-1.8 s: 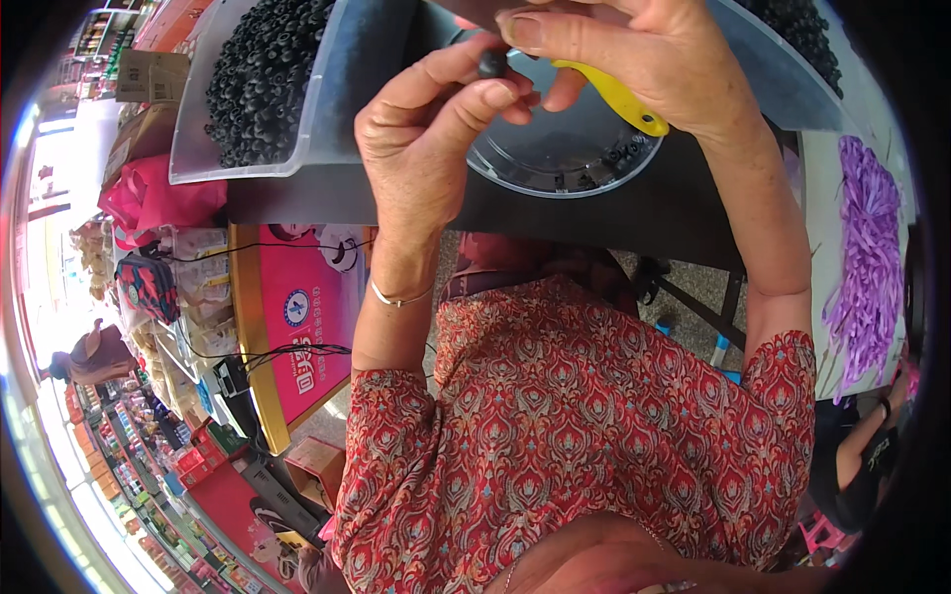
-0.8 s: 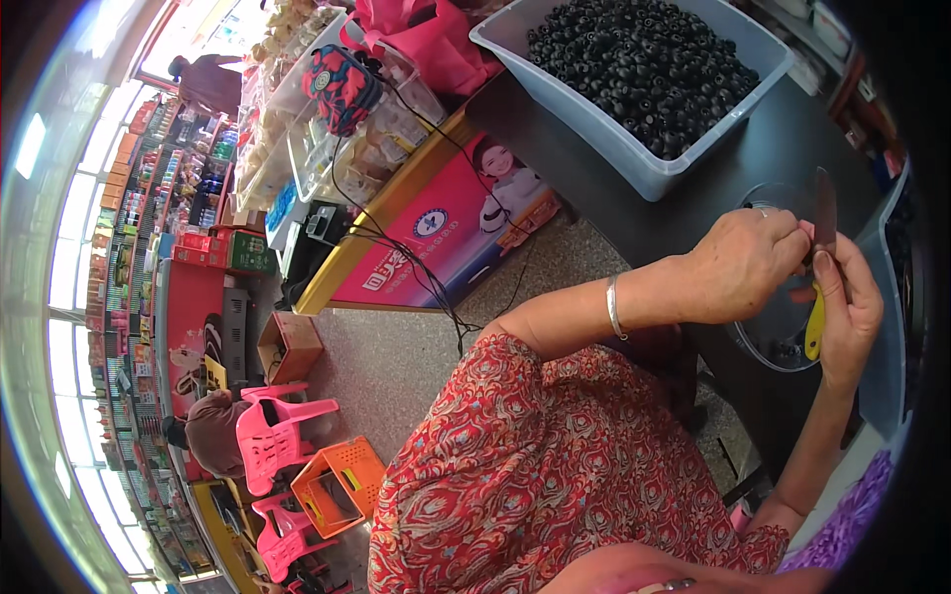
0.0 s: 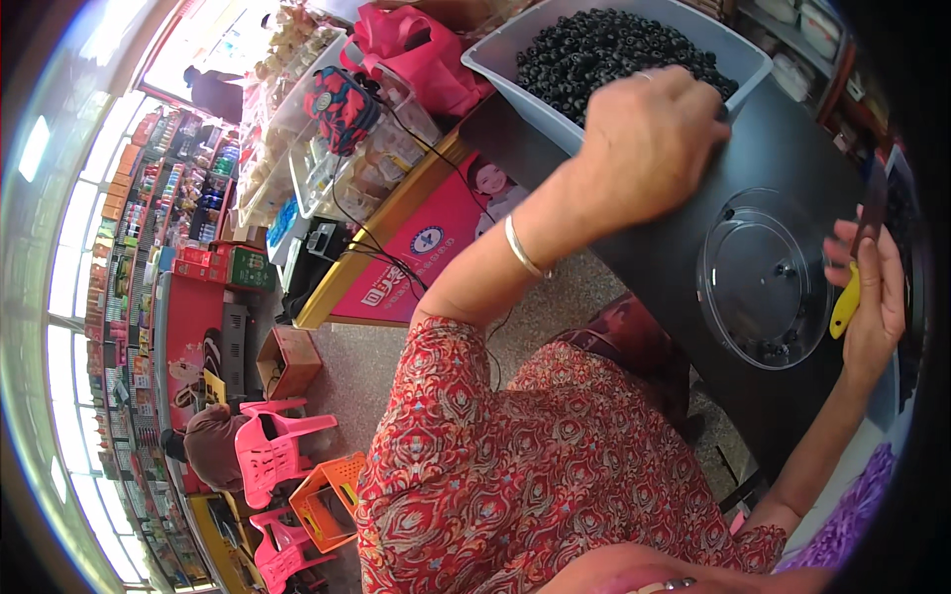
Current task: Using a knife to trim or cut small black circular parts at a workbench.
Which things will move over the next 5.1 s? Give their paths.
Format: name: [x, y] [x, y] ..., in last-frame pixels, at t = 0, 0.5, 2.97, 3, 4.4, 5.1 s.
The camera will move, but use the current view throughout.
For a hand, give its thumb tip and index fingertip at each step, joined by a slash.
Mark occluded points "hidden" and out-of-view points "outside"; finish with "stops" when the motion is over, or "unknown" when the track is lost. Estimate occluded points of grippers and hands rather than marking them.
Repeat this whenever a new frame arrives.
yellow-handled knife: [862, 249] [872, 269] [810, 254] [808, 250] [794, 252] [792, 259]
small round black part: hidden hidden [774, 237] [773, 235] [753, 248] [755, 248]
left hand: [720, 137]/[707, 115] [715, 122]/[705, 105] [768, 259]/[779, 225] [768, 258]/[778, 223] [751, 270]/[762, 229] [746, 262]/[754, 231]
right hand: [872, 247]/[865, 211] [874, 249]/[871, 213] [801, 266]/[799, 237] [800, 266]/[798, 236] [794, 262]/[791, 221] [795, 275]/[789, 236]

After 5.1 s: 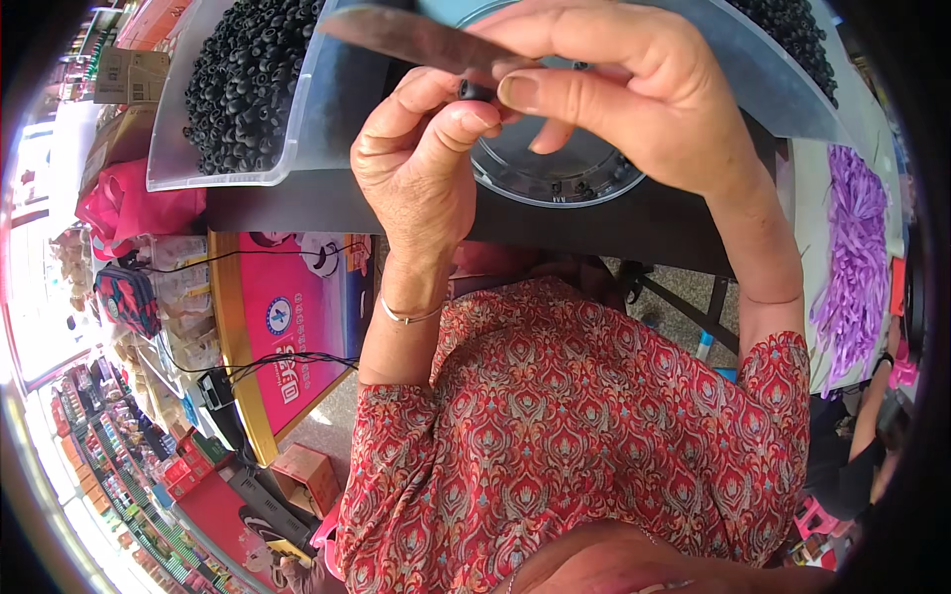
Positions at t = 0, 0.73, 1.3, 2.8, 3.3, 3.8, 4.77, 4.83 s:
yellow-handled knife: [493, 65] [490, 71] [615, 2] hidden hidden hidden [505, 47] [504, 41]
small round black part: [474, 91] [474, 98] [285, 56] hidden hidden hidden hidden hidden
small round black part: hidden hidden hidden [614, 161] [622, 164] [592, 140] [483, 72] [482, 70]
left hand: [477, 116]/[456, 73] [478, 125]/[462, 84] [307, 73]/[268, 33] [599, 154]/[615, 141] [611, 175]/[622, 160] [523, 26]/[537, 23] [487, 98]/[476, 44] [484, 91]/[477, 44]
right hand: [521, 81]/[457, 44] [507, 85]/[470, 64] outside unknown

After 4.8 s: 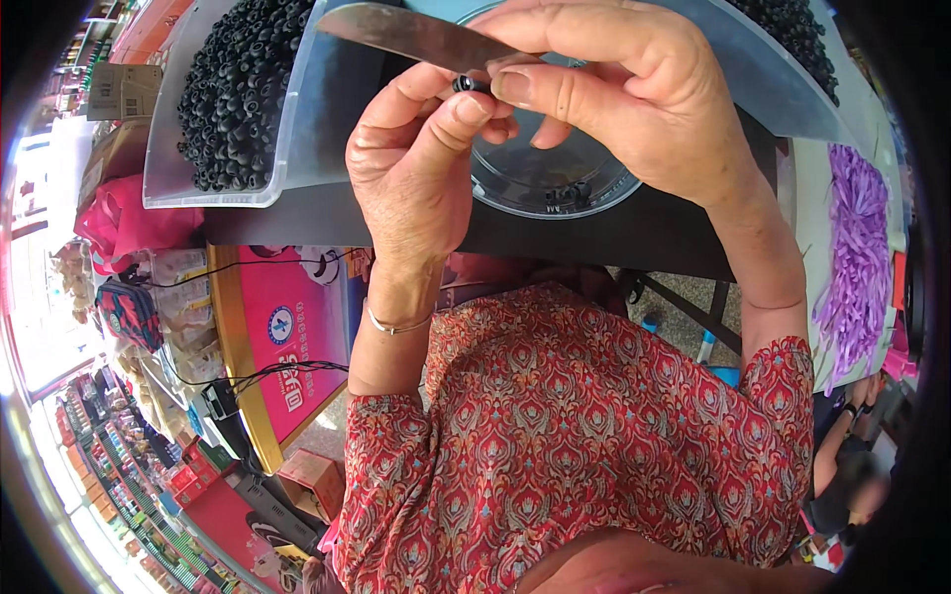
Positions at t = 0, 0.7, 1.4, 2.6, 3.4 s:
yellow-handled knife: [487, 56] [487, 39] [492, 59] [480, 63] [696, 66]
small round black part: [468, 85] [466, 85] [462, 99] [445, 100] hidden
left hand: [470, 107]/[462, 58] [456, 107]/[451, 54] [443, 125]/[450, 72] [432, 117]/[448, 67] [428, 60]/[440, 36]
right hand: [517, 86]/[472, 55] [494, 65]/[455, 42] [488, 73]/[462, 60] [485, 67]/[431, 40] outside

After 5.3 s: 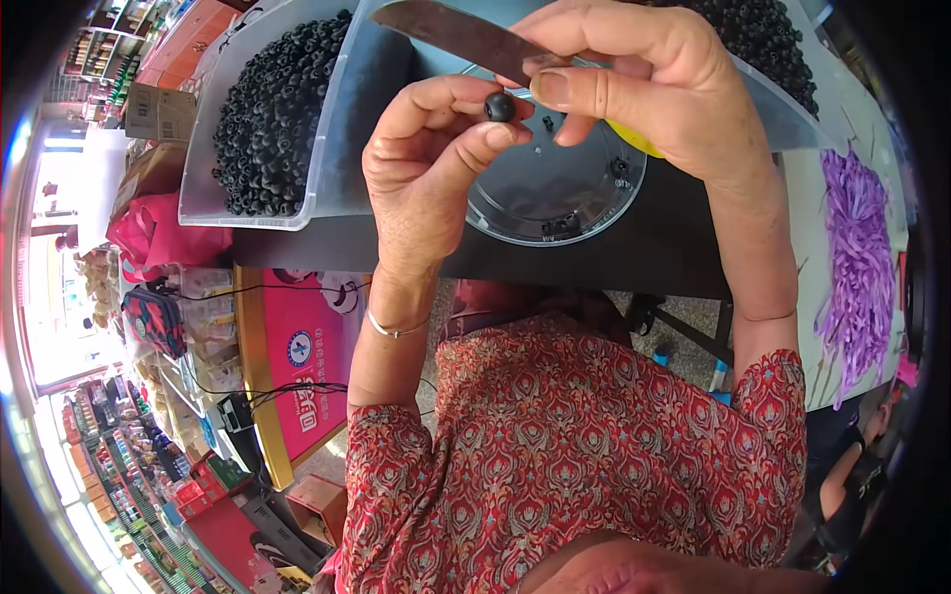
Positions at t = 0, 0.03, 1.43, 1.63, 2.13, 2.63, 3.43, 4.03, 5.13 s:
yellow-handled knife: [529, 65] [535, 64] [472, 99] [484, 87] [509, 74] [658, 66] [690, 78] [703, 86] [524, 69]
small round black part: [499, 107] [502, 104] [467, 118] [474, 121] [455, 127] hidden hidden hidden hidden
small round black part: hidden hidden hidden hidden hidden [598, 111] [600, 119] [600, 82] [501, 102]
left hand: [507, 129]/[489, 88] [504, 129]/[486, 87] [472, 136]/[452, 95] [475, 140]/[457, 98] [459, 145]/[453, 95] [266, 119]/[251, 103] [602, 103]/[573, 90] [585, 93]/[588, 67] [498, 128]/[490, 77]
right hand: [528, 61]/[494, 39] [544, 85]/[506, 59] [511, 132]/[472, 117] [490, 102]/[463, 88] [499, 70]/[468, 61] outside outside outside [532, 84]/[485, 51]

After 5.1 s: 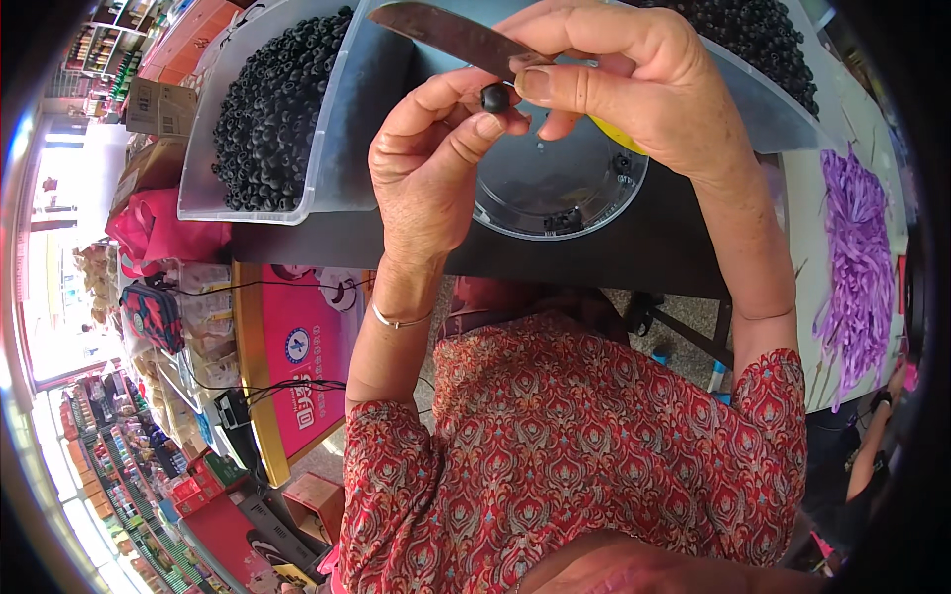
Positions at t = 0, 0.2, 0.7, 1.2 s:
yellow-handled knife: [517, 65] [497, 75] [487, 87] [487, 87]
small round black part: [495, 98] [479, 100] [469, 105] [476, 108]
left hand: [494, 125]/[486, 75] [483, 122]/[469, 76] [473, 119]/[462, 80] [476, 121]/[465, 84]
right hand: [525, 80]/[478, 48] [513, 96]/[462, 62] [499, 99]/[460, 74] [499, 94]/[468, 80]

